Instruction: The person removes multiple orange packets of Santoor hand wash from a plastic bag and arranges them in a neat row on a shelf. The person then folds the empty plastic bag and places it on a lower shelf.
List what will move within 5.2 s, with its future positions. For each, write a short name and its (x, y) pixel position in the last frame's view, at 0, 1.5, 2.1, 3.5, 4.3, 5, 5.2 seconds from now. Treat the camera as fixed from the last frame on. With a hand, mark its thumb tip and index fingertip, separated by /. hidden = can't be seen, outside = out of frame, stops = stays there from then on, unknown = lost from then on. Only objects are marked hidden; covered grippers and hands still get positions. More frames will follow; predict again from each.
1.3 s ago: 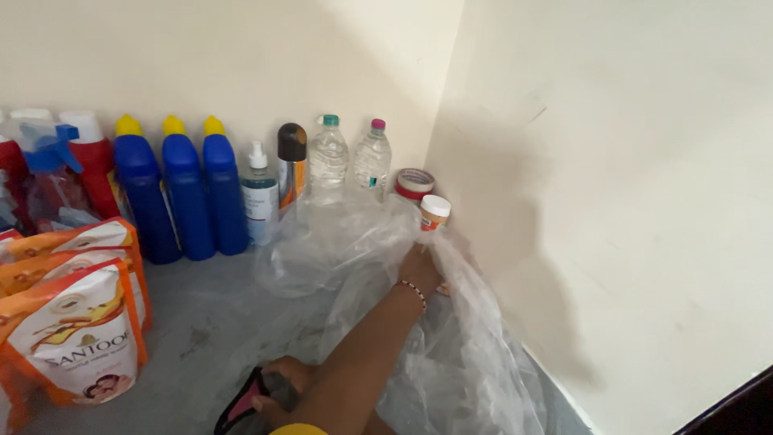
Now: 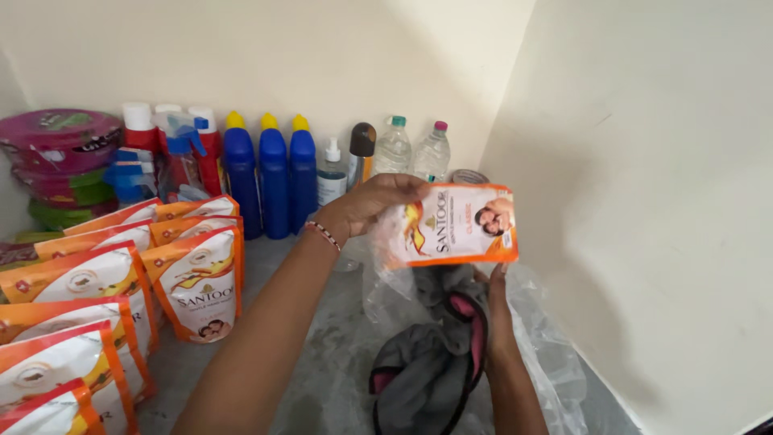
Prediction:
orange Santoor hand wash pouch: (449, 225) (399, 246) (295, 311) (219, 316) (170, 305) (185, 322) (185, 322)
grey and pink cloth: (429, 356) (425, 352) (340, 306) (355, 359) (366, 355) (368, 353) (337, 349)
left hand: (424, 195)/(431, 196) (390, 265)/(379, 254) (307, 292)/(341, 281) (188, 270)/(172, 265) (232, 301)/(221, 270) (261, 314)/(247, 278) (273, 314)/(234, 266)
right hand: (501, 270)/(464, 269) (421, 291)/(397, 297) (305, 333)/(315, 280) (286, 361)/(298, 314) (249, 343)/(257, 302) (254, 352)/(252, 322) (281, 307)/(286, 270)

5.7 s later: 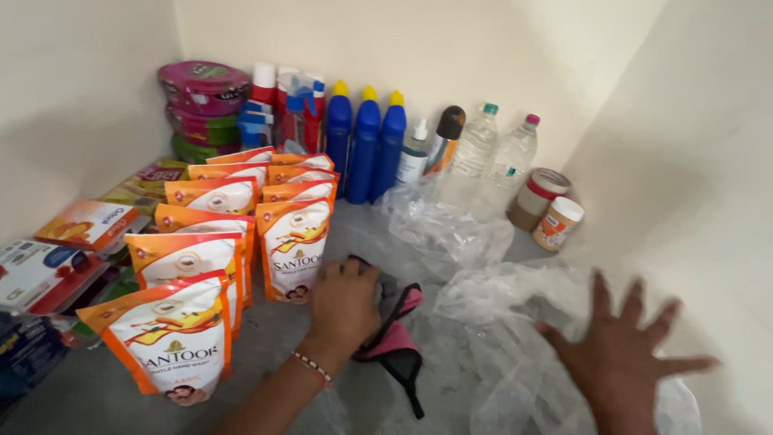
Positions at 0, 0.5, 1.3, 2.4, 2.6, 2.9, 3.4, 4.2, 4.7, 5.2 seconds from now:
grey and pink cloth: (384, 326) (388, 366) stops
large clear plastic bag: (531, 350) (551, 366) outside outside outside outside hidden outside outside outside
small clear plastic bag: (444, 227) (435, 232) outside outside outside outside hidden outside hidden hidden
left hand: (377, 298)/(377, 272) (457, 289)/(453, 244) (430, 406)/(466, 367) outside outside outside unknown
right hand: (536, 322)/(603, 271) (675, 354)/(684, 330) outside outside outside outside outside outside outside outside

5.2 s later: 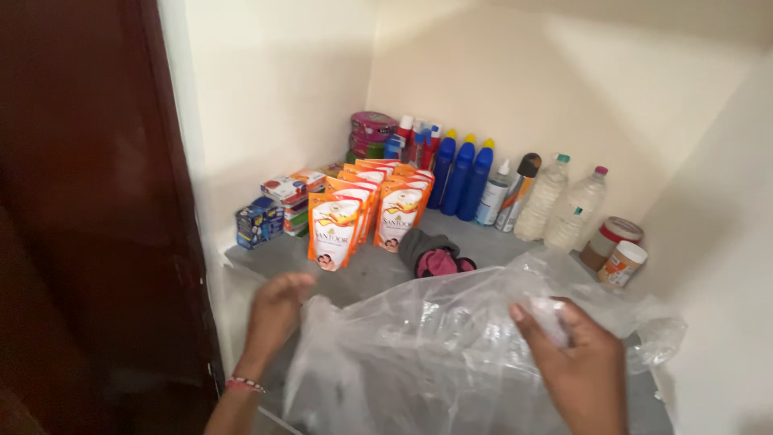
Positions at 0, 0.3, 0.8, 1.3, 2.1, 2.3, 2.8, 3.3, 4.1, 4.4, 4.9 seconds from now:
large clear plastic bag: (435, 356) (382, 379) (299, 366) (349, 362) (344, 363) (350, 375) (367, 393) (380, 356) (442, 363) (387, 371) (380, 374)
left hand: (301, 279)/(310, 275) (383, 315)/(384, 277) (193, 255)/(212, 243) (188, 271)/(157, 253) (336, 273)/(351, 271) (310, 263)/(319, 269) (371, 326)/(380, 304) (211, 289)/(209, 282) (266, 306)/(273, 301) (269, 313)/(275, 316) (254, 360)/(254, 364)
right hand: (517, 312)/(528, 305) (395, 325)/(405, 287) (434, 363)/(436, 357) (504, 291)/(491, 290) (427, 424)/(432, 373) (488, 411)/(478, 386) (403, 330)/(403, 307) (523, 298)/(520, 285) (664, 291)/(647, 281) (500, 408)/(495, 379) (503, 400)/(499, 387)

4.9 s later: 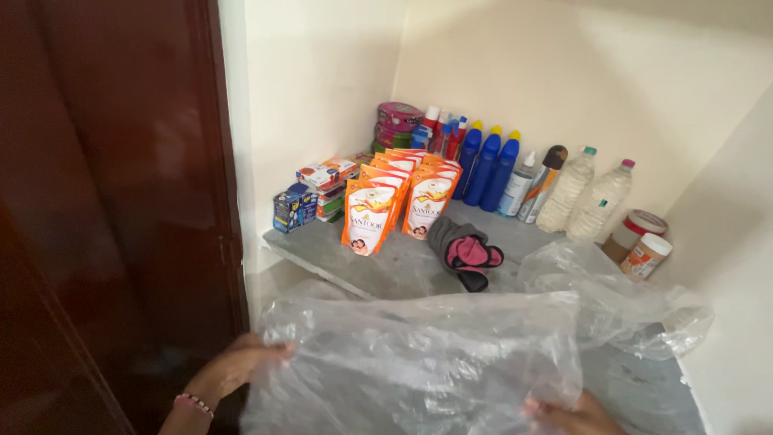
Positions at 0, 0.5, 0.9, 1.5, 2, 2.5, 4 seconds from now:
large clear plastic bag: (411, 362) (430, 347) (423, 357) (414, 357) (426, 328) (377, 307) (404, 325)
left hand: (291, 345)/(288, 350) (277, 332)/(267, 256) (240, 277)/(241, 274) (273, 267)/(257, 260) (421, 338)/(407, 302) (294, 268)/(311, 265) (352, 372)/(358, 341)
right hand: (531, 391)/(525, 379) (601, 375)/(613, 320) (654, 358)/(658, 353) (537, 321)/(553, 313) (386, 356)/(405, 300) (445, 365)/(448, 354) (444, 323)/(441, 314)

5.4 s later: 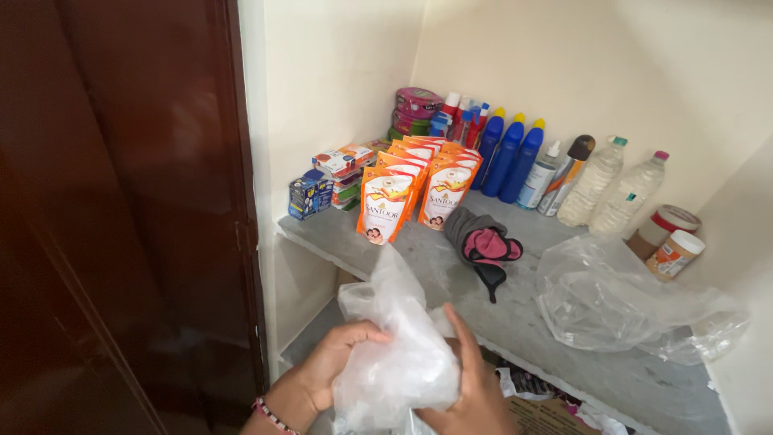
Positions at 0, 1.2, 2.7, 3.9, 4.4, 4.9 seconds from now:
large clear plastic bag: (396, 350) (414, 350) (363, 434) outside outside hidden
left hand: (384, 334)/(402, 333) (379, 358)/(413, 352) (364, 385)/(379, 385) outside outside outside
right hand: (415, 406)/(445, 309) (417, 380)/(465, 340) outside/(363, 431) outside outside outside

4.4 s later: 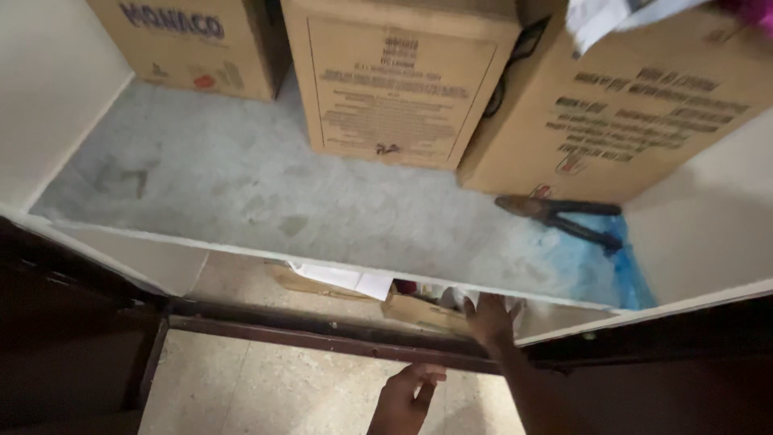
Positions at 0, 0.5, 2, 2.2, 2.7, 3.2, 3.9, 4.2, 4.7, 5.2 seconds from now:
left hand: (431, 381)/(437, 372) (691, 289)/(697, 248) unknown
right hand: (465, 305)/(482, 284) (549, 403)/(538, 346) unknown

